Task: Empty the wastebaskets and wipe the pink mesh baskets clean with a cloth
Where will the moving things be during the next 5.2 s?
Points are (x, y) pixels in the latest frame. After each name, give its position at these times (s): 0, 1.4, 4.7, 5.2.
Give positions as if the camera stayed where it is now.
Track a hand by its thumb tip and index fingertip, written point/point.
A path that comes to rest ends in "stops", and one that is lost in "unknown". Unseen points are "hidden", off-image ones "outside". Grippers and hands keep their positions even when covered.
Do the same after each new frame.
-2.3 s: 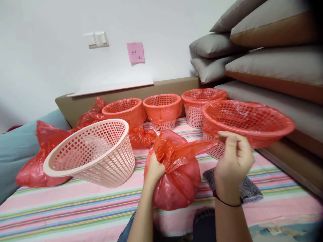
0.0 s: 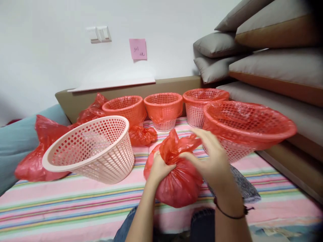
left hand: (174, 163)/(176, 152) (172, 163)/(175, 162) unknown

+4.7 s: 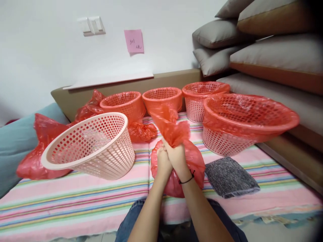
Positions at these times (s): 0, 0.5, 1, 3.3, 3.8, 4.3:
filled red plastic trash bag: (178, 165) (178, 167) (177, 169) (177, 171) (175, 175) (174, 175)
right hand: (160, 140)/(158, 142) (167, 135)/(172, 147) unknown

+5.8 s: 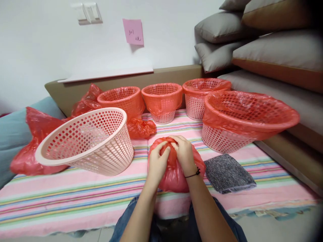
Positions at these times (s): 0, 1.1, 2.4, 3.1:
left hand: (170, 148)/(171, 141) (170, 147)/(171, 140) (166, 148)/(173, 142) (173, 155)/(174, 138)
right hand: (174, 143)/(167, 138) (174, 148)/(167, 139) (167, 154)/(166, 146) (185, 140)/(183, 136)

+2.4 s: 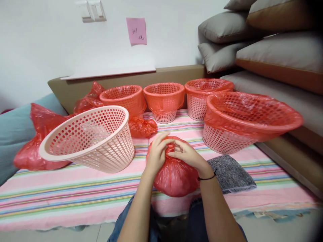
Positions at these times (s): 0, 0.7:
left hand: (168, 147)/(175, 141) (173, 154)/(175, 138)
right hand: (169, 153)/(167, 145) (186, 140)/(184, 136)

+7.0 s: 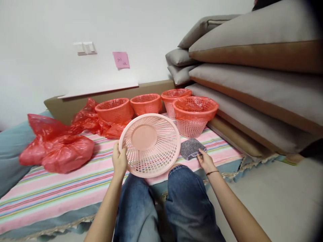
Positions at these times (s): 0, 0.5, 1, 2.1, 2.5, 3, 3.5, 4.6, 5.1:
pale pink unlined mesh basket: (149, 146) (153, 156) (152, 157) (151, 161) (150, 162) (150, 160) (146, 154) stops
gray speckled cloth: (192, 149) (195, 145) (161, 123) (153, 129) (136, 134) (159, 126) (166, 166) (160, 167) (159, 162)
left hand: (125, 147)/(125, 142) (124, 152)/(125, 146) (125, 163)/(125, 149) (125, 169)/(121, 158) (124, 169)/(120, 158) (124, 171)/(118, 160) (142, 167)/(142, 156) (147, 165)/(149, 168) (159, 166)/(160, 166)
right hand: (197, 149)/(201, 150) (193, 144)/(194, 141) (166, 130)/(159, 118) (151, 138)/(140, 123) (133, 144)/(118, 134) (164, 131)/(158, 118) (176, 149)/(167, 151) (170, 159)/(166, 156) (168, 159)/(163, 156)

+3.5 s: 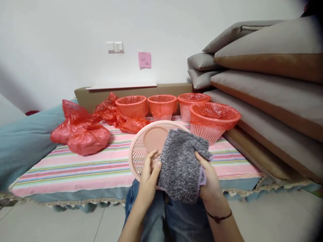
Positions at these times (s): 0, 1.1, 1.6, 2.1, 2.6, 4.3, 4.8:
gray speckled cloth: (183, 165) (173, 165) (172, 160) (170, 158) (172, 166) (169, 125) (178, 127)
left hand: (159, 161)/(158, 151) (161, 161)/(161, 164) (172, 165)/(173, 164) (174, 165)/(177, 165) (165, 166)/(160, 156) (138, 158)/(132, 150) (139, 161)/(132, 151)
right hand: (194, 150)/(184, 151) (183, 160)/(179, 156) (181, 159)/(176, 156) (177, 162)/(175, 159) (182, 160)/(176, 156) (167, 131)/(158, 115) (183, 137)/(177, 120)

